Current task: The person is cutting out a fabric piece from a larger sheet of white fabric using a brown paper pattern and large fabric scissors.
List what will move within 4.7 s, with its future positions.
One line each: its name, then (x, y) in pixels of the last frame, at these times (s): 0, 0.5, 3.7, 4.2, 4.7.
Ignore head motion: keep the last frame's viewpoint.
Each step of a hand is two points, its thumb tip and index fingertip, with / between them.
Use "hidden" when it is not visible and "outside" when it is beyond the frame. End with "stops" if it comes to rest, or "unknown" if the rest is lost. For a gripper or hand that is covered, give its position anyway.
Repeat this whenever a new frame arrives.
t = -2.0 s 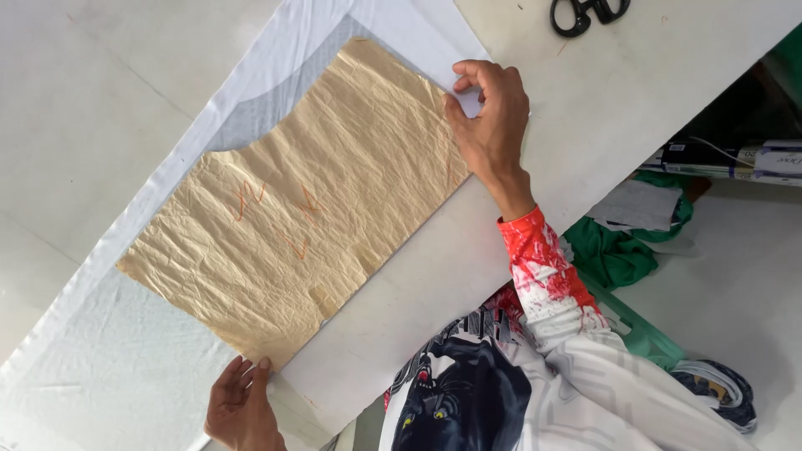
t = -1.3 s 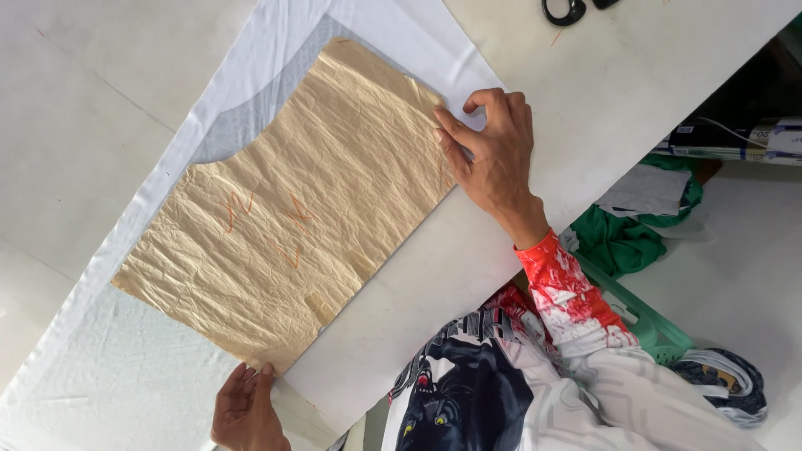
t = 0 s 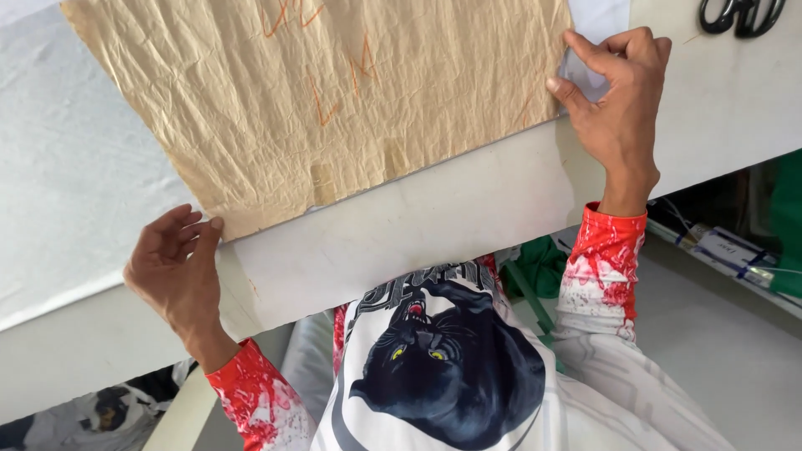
brown paper pattern: (332, 69) (352, 59) (326, 70) stops
right hand: (545, 76)/(570, 31) (542, 87)/(560, 36) outside outside outside

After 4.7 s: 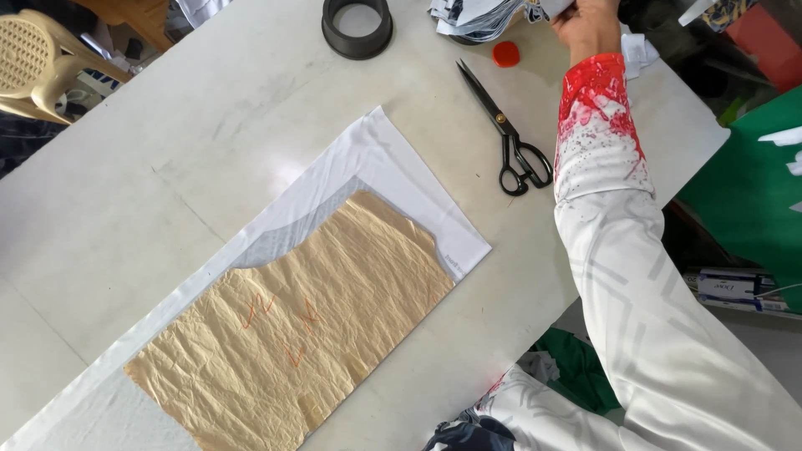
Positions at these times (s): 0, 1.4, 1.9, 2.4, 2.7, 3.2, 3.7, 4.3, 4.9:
stack of cut fabric pieces: (482, 15) (542, 35) (551, 41) (509, 128) stops
dark metal ball bearing: hidden (452, 9) hidden hidden hidden (310, 315) (306, 330) (315, 334) (315, 334)
right hand: outside (573, 58)/(587, 52) (573, 63)/(588, 84) (399, 160)/(445, 87) (354, 298)/(352, 244) (301, 384)/(268, 318) (290, 401)/(262, 331) (494, 327)/(500, 328) (529, 203)/(527, 192)

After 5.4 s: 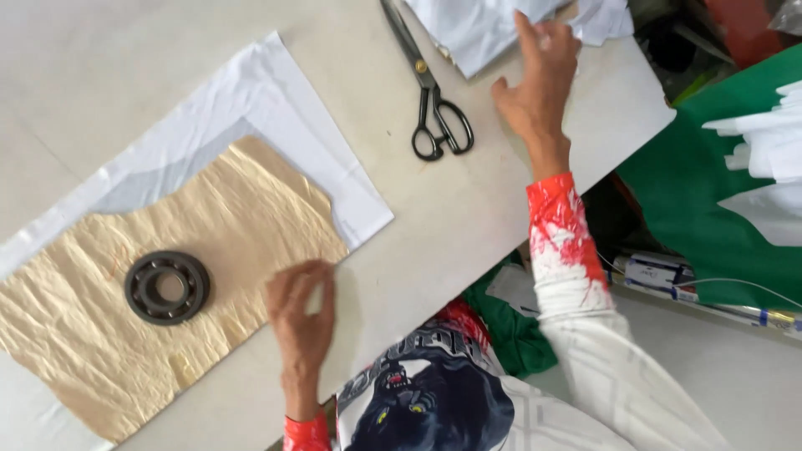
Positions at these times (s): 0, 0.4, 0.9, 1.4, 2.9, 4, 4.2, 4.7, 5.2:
stack of cut fabric pieces: (476, 25) outside outside outside (479, 64) stops
orange tailor's chalk: hidden hidden hidden hidden (371, 299) (332, 274) (330, 277) (331, 276) (398, 277)
left hand: (331, 273)/(330, 270) (388, 281)/(388, 278) (408, 266)/(409, 262) (417, 182)/(422, 175) (367, 301)/(358, 294) (308, 280)/(305, 275) stops
right hand: (504, 79)/(512, 20) (498, 35)/(479, 1) (486, 25)/outside (482, 54)/outside (368, 307)/(372, 300) (329, 278)/(344, 283) (327, 280)/(340, 284) (329, 279)/(345, 286) (398, 277)/(408, 296)

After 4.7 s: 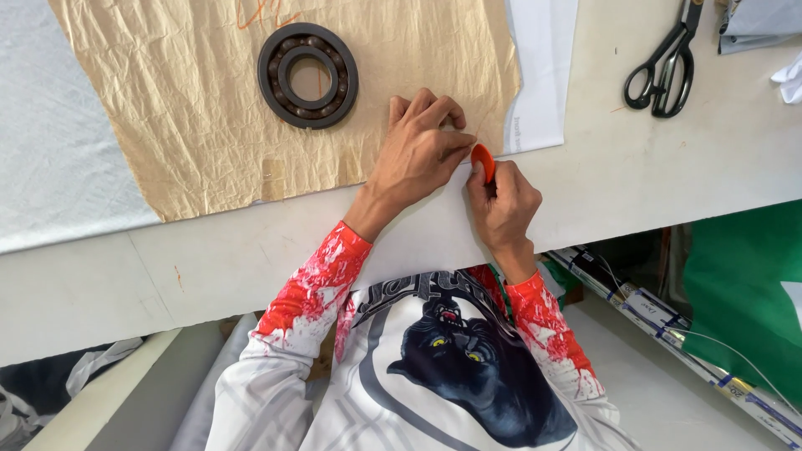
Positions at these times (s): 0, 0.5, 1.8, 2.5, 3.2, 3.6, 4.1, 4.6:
orange tailor's chalk: (482, 163) (549, 200) (564, 78) (581, 148) (530, 117) (521, 106) (527, 115) (515, 143)
left hand: (468, 153)/(471, 147) (470, 153)/(471, 147) (499, 102)/(520, 78) (510, 87)/(515, 81) (505, 85)/(506, 84) (503, 79)/(502, 82) (503, 79)/(498, 84) (478, 109)/(471, 109)
right hand: (481, 164)/(487, 180) (552, 200)/(548, 223) (565, 79)/(553, 104) (579, 143)/(566, 166) (536, 116)/(516, 130) (522, 104)/(510, 129) (527, 121)/(534, 149) (522, 143)/(511, 163)

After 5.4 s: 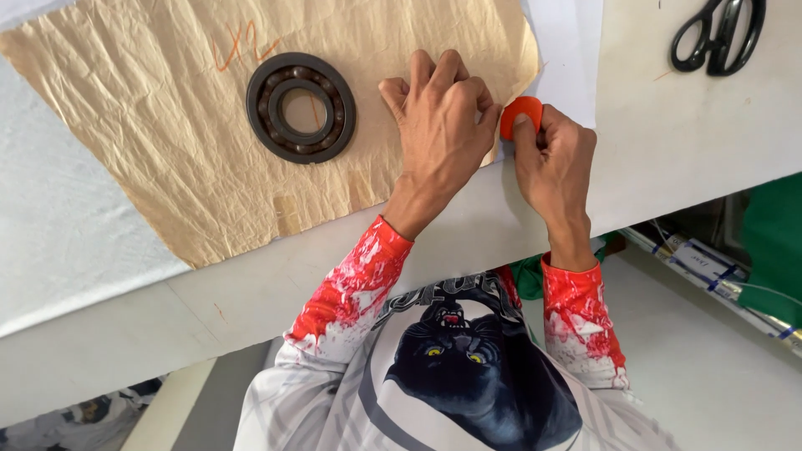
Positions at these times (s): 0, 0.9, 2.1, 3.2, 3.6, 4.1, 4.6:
brown paper pattern: (282, 94) (283, 105) (271, 101) (240, 118) (226, 110) (234, 113) (232, 107)
large black fabric scissors: (719, 28) (719, 28) (719, 28) (662, 209) (531, 247) (522, 241) (522, 241)
orange tailor's chalk: (520, 118) (521, 149) (628, 175) stops
left hand: (481, 105)/(475, 121) (482, 143)/(470, 159) (451, 150)/(457, 137) (487, 157)/(477, 121) (484, 152)/(466, 120) (487, 147)/(469, 119) (491, 145)/(472, 117)
right hand: (526, 119)/(539, 157) (512, 141)/(516, 178) (680, 166)/(685, 193) (660, 258)/(664, 258) (537, 311)/(543, 265) (526, 302)/(535, 258) (521, 301)/(534, 257)

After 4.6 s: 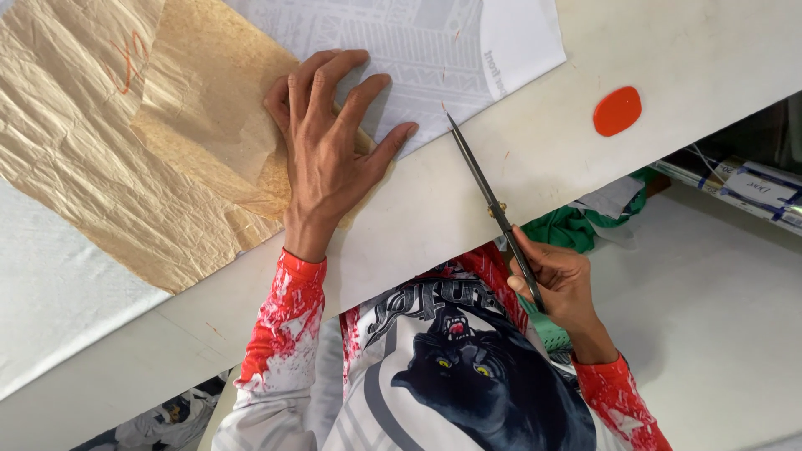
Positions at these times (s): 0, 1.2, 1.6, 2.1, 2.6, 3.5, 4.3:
brown paper pattern: (144, 132) (147, 118) (155, 106) (143, 117) (126, 119) (129, 106) (124, 100)
large black fabric scissors: (497, 213) (492, 209) (486, 215) (472, 209) (456, 209) (434, 193) (424, 186)
right hand: (506, 280)/(515, 228) (498, 280)/(511, 231) (488, 286)/(503, 235) (468, 279)/(486, 229) (445, 276)/(466, 234) (409, 263)/(440, 219) (391, 254)/(428, 212)

